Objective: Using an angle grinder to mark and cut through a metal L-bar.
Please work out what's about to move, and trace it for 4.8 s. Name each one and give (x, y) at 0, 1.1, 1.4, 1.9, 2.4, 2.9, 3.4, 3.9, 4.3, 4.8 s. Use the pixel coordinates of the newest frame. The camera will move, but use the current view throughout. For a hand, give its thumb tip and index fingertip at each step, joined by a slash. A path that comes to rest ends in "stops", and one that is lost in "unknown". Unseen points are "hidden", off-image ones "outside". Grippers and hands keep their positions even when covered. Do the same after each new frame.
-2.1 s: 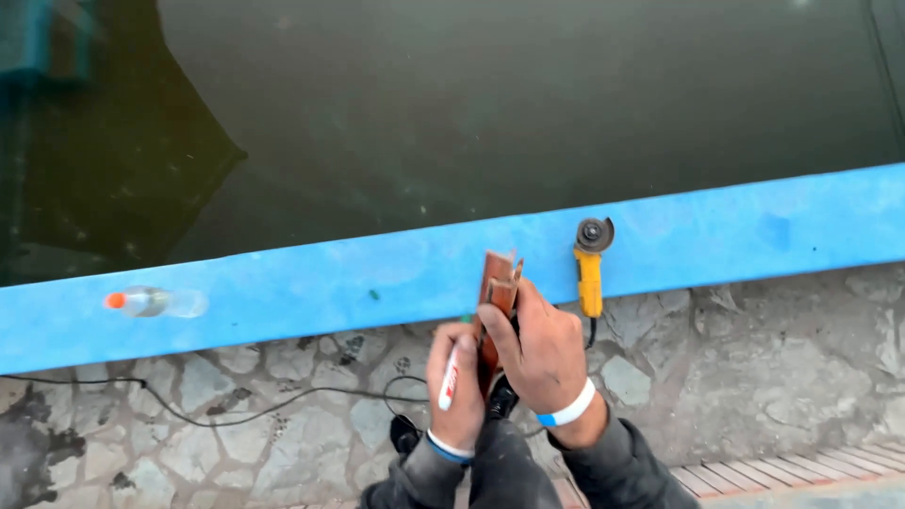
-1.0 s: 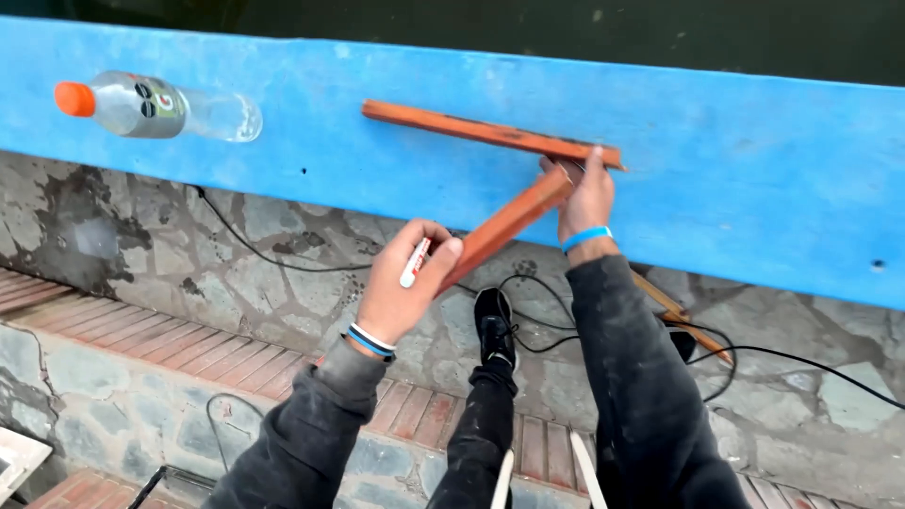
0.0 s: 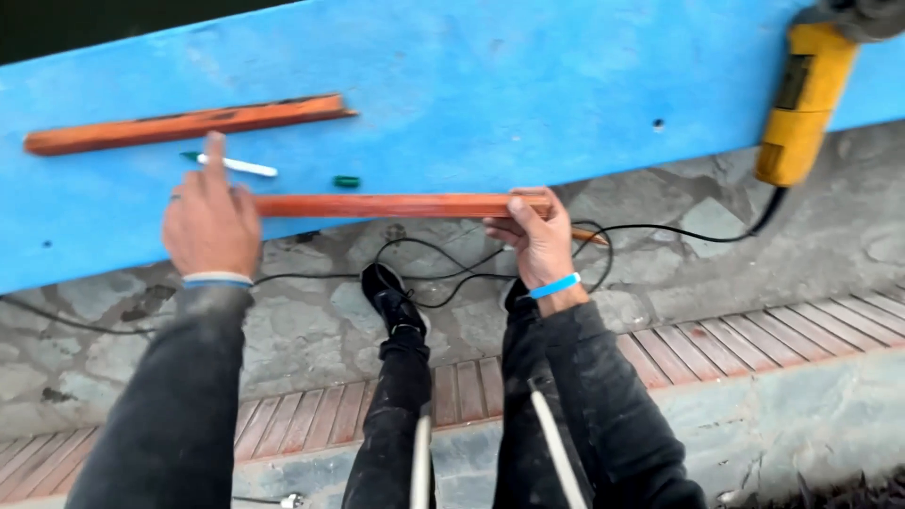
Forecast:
long reddish-orange L-bar: (382, 206) (459, 149) (472, 104) (531, 171) (538, 198) (511, 181) (479, 156) (510, 158) (524, 175) (521, 178)
yellow angle grinder: (809, 88) (791, 223) (646, 387) (517, 442) (635, 433) (562, 436) (593, 391) (611, 369) (612, 362) (600, 357)
left hand: (251, 196)/(231, 144) (515, 195)/(551, 180) (510, 204)/(540, 201) (527, 206)/(566, 213) (523, 210)/(565, 217) (534, 216)/(542, 207) (551, 203)/(564, 204) (555, 210)/(566, 205) (539, 209)/(562, 204) (539, 242)/(552, 204)
right hand: (513, 200)/(518, 194) (743, 250)/(713, 207) (624, 396)/(623, 372) (531, 454)/(491, 420) (604, 439)/(601, 401) (561, 451)/(536, 413) (548, 405)/(539, 375) (571, 395)/(561, 364) (571, 391)/(562, 354) (560, 382)/(544, 344)

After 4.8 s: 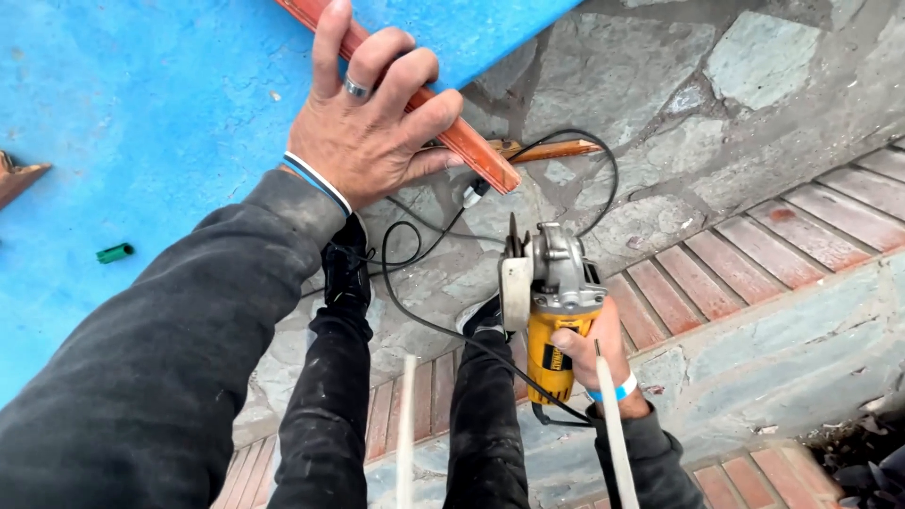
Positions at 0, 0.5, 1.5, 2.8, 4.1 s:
long reddish-orange L-bar: (382, 78) (376, 81) (363, 74) (330, 61) (303, 47)
yellow angle grinder: (559, 311) (552, 305) (548, 304) (542, 298) (545, 292)
left hand: (467, 156)/(446, 94) (471, 161)/(442, 99) (462, 164)/(434, 112) stops
right hand: (554, 341)/(541, 286) (546, 329)/(540, 298) (543, 330)/(528, 277) (535, 320)/(533, 288) (539, 314)/(537, 284)

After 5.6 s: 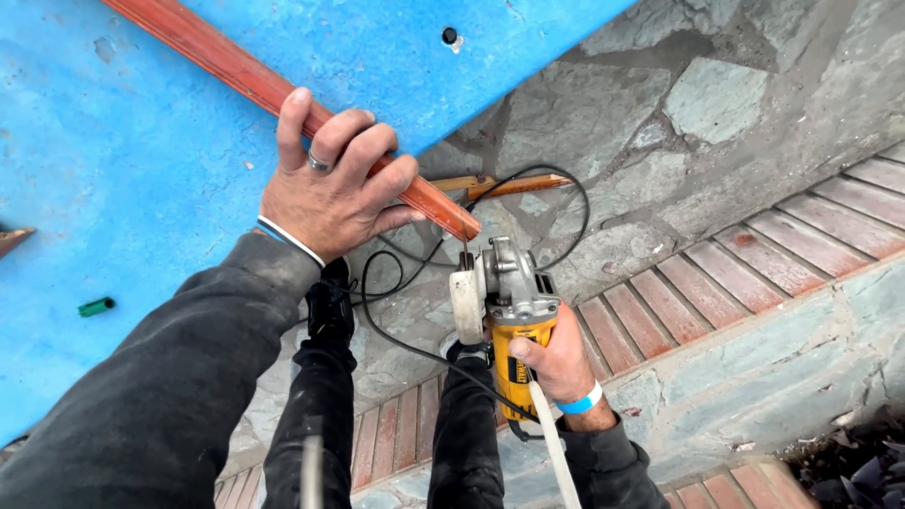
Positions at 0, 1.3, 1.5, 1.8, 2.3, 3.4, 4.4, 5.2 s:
long reddish-orange L-bar: (276, 96) (255, 87) (253, 83) (253, 85) (243, 82) (236, 78) (193, 145) (197, 184)
yellow angle grinder: (516, 327) (515, 322) (514, 323) (514, 316) (513, 318) (513, 316) (516, 382) (497, 300)
left hand: (429, 208)/(405, 158) (422, 211)/(401, 161) (423, 212)/(401, 160) (423, 210)/(401, 160) (422, 209)/(399, 160) (420, 209)/(399, 161) (382, 187)/(417, 161) (409, 174)/(402, 171)
right hand: (512, 348)/(502, 310) (508, 343)/(501, 308) (509, 341)/(501, 310) (510, 332)/(510, 298) (508, 336)/(507, 301) (509, 333)/(507, 297) (530, 387)/(505, 343) (520, 297)/(496, 265)

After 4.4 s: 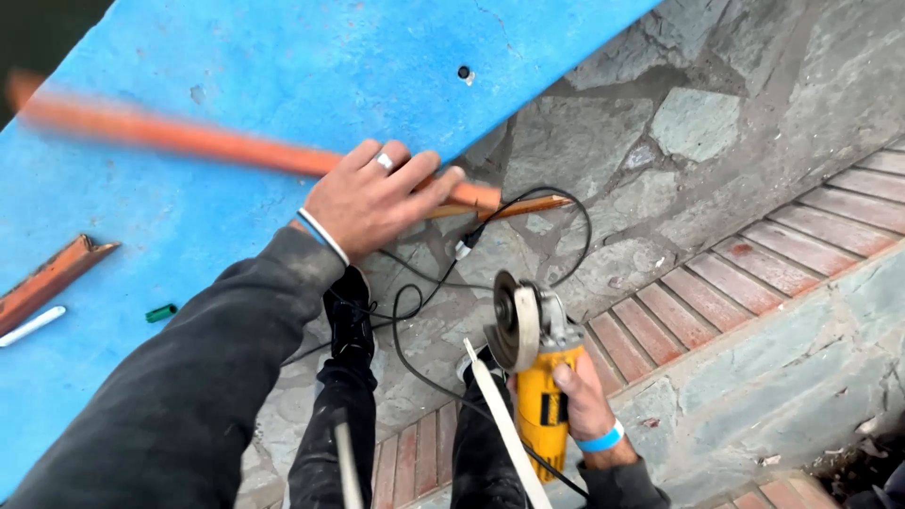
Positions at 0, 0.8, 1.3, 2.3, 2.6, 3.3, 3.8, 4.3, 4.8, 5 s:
long reddish-orange L-bar: (262, 153) (259, 190) (245, 192) (260, 194) (260, 192) (266, 195) stops
yellow angle grinder: (543, 370) (522, 293) (511, 275) (518, 265) (519, 263) (520, 263) (523, 252) stops
left hand: (417, 188)/(449, 162) (441, 176)/(435, 173) (434, 173)/(427, 174) (449, 186)/(431, 179) (449, 182)/(432, 177) (452, 185)/(434, 177) stops
right hand: (558, 371)/(530, 337) (543, 287)/(519, 261) (537, 270)/(509, 245) (543, 266)/(513, 237) (546, 263)/(516, 232) (545, 261)/(514, 237) (550, 248)/(518, 226) (555, 242)/(523, 218) stops

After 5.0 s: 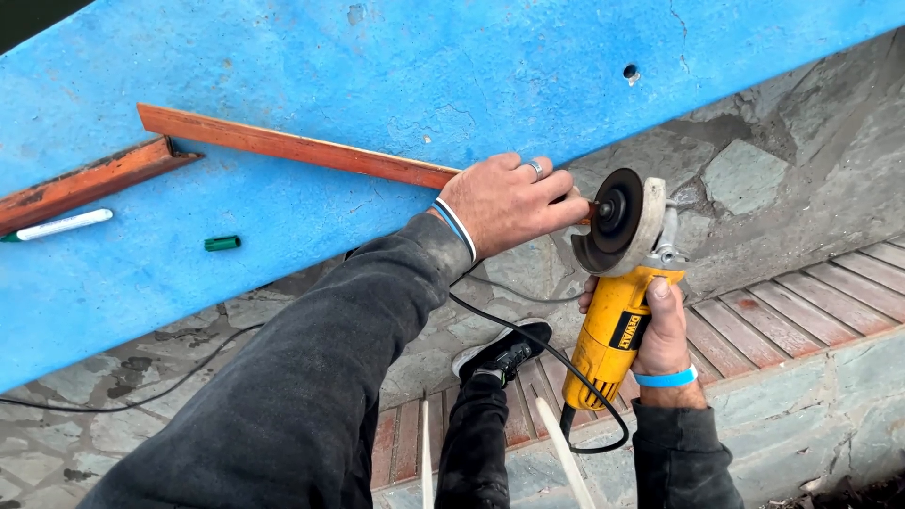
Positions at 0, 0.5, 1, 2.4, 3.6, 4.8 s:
long reddish-orange L-bar: (368, 164) (371, 167) (382, 150) (386, 140) (613, 256) (580, 236)
yellow angle grinder: (621, 286) (619, 284) (688, 356) (645, 329) (685, 446) (681, 473)
left hand: (587, 209)/(566, 194) (587, 211)/(566, 195) (591, 208)/(570, 203) (551, 219)/(592, 212) (611, 249)/(568, 234) (698, 410)/(721, 373)
right hand: (661, 287)/(618, 257) (662, 289)/(618, 256) (715, 388)/(692, 292) (635, 362)/(651, 304) (704, 461)/(671, 384) outside/(662, 425)

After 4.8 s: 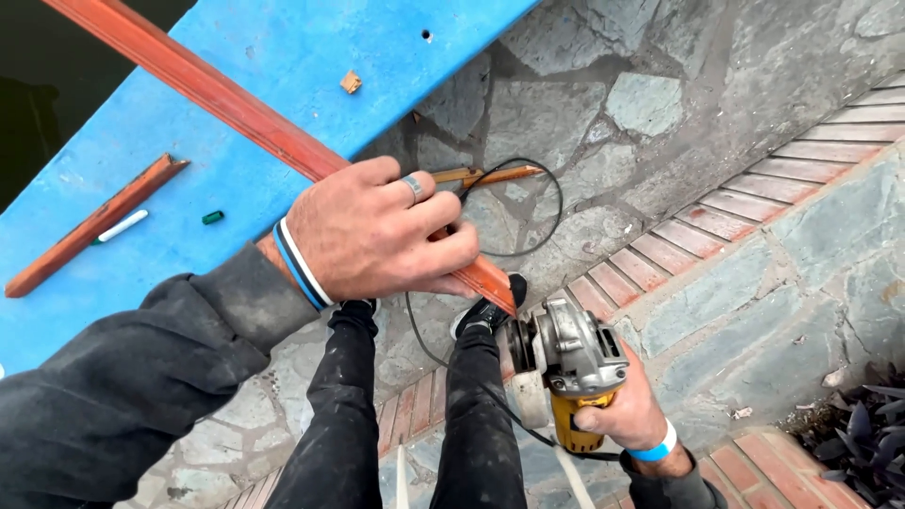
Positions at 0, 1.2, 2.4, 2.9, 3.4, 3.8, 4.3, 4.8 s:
long reddish-orange L-bar: (276, 134) (276, 136) (298, 128) (275, 124) (233, 205) (245, 301) (255, 284) (250, 272)
yellow angle grinder: (574, 370) (575, 370) (586, 379) (592, 374) (584, 366) (591, 341) stops
left hand: (471, 267)/(455, 225) (479, 263)/(459, 227) (490, 248)/(472, 227) (477, 236)/(464, 215) (444, 228)/(439, 212) (451, 278)/(434, 256) (452, 280)/(449, 265) (443, 277)/(441, 263)
right hand: (577, 419)/(566, 338) (580, 419)/(559, 347) (588, 434)/(576, 336) (592, 434)/(585, 337) (577, 427)/(580, 334) (573, 400)/(618, 315) (573, 388)/(636, 315) (578, 384)/(640, 311)

